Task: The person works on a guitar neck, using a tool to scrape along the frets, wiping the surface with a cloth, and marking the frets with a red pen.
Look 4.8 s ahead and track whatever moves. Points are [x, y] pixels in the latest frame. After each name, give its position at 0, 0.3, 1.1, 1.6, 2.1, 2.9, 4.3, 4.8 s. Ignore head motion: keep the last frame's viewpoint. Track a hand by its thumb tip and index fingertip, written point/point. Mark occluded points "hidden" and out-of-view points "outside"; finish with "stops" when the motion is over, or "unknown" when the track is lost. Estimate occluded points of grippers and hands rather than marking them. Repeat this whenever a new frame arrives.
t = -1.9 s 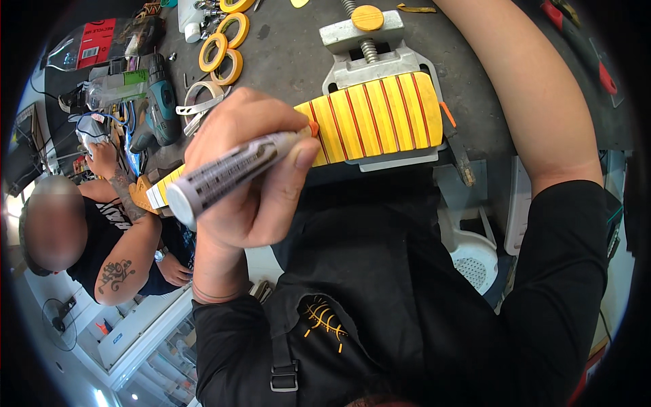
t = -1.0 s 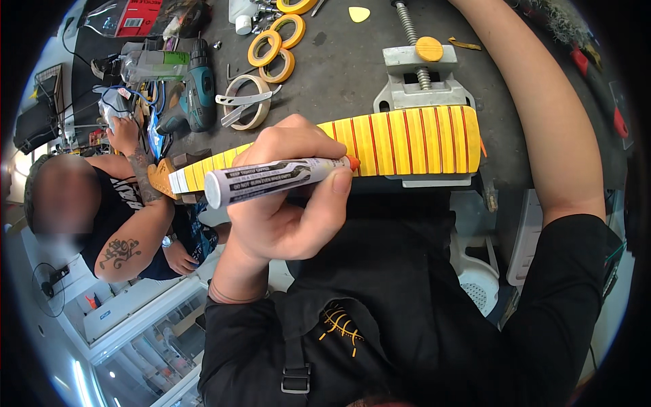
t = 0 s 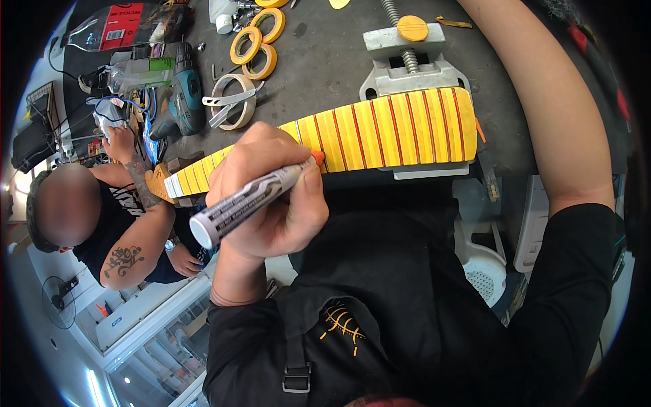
white marker with red tip: [254, 198] [236, 208] [223, 136] [204, 168] [209, 135] [195, 146] [191, 155] [178, 165]
left hand: [312, 162]/[297, 150] [296, 188]/[280, 169] [276, 122]/[265, 109] [256, 159]/[247, 145] [256, 126]/[249, 119] [236, 136]/[230, 128] [231, 143]/[220, 136] [210, 153]/[204, 149]

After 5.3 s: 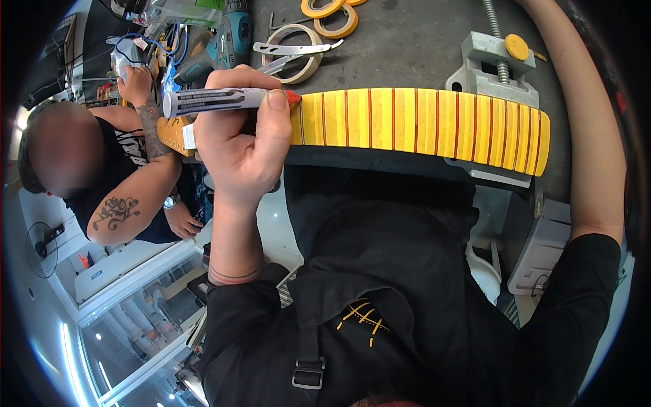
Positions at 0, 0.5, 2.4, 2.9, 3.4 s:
white marker with red tip: [229, 100] [210, 110] [184, 139] [188, 111] [204, 162]
left hand: [276, 91]/[270, 83] [251, 102]/[245, 98] [216, 130]/[211, 122] [224, 105]/[215, 99] [238, 150]/[228, 144]

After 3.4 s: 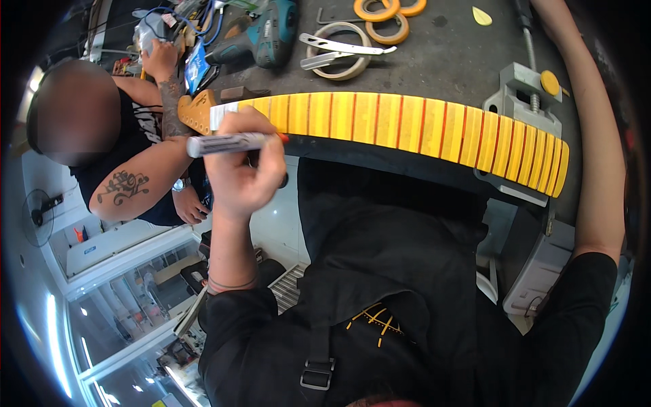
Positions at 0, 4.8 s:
white marker with red tip: [235, 142] [187, 106]
left hand: [272, 136]/[264, 127] [211, 102]/[209, 98]

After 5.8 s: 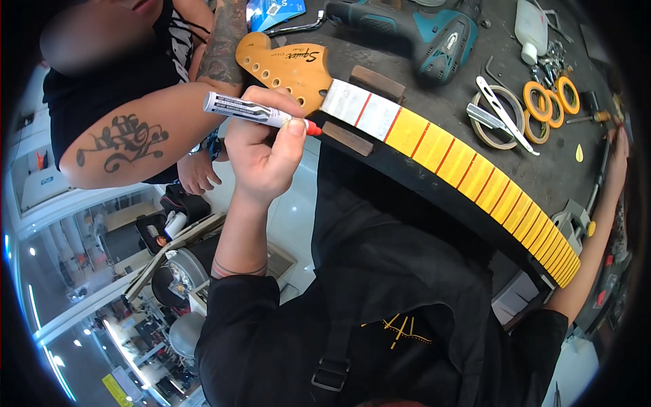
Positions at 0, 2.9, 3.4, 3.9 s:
white marker with red tip: [260, 114] [349, 115] [348, 95] [325, 146]
left hand: [296, 122]/[294, 111] [397, 126]/[396, 108] [391, 106]/[390, 92] [368, 144]/[369, 131]

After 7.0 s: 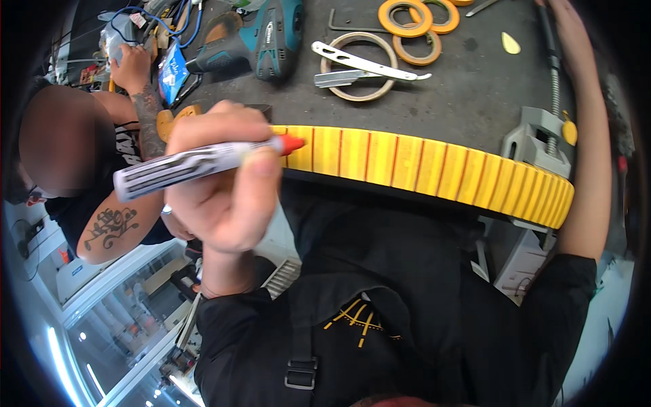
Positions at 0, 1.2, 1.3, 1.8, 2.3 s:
white marker with red tip: [206, 161] [242, 266] [239, 267] [255, 264] [293, 268]
red marker cap: hidden [329, 255] [320, 257] [312, 267] [366, 278]
left hand: [269, 156]/[256, 130] [268, 272]/[260, 267] [265, 273]/[257, 268] [282, 265]/[276, 260] [339, 300]/[341, 267]

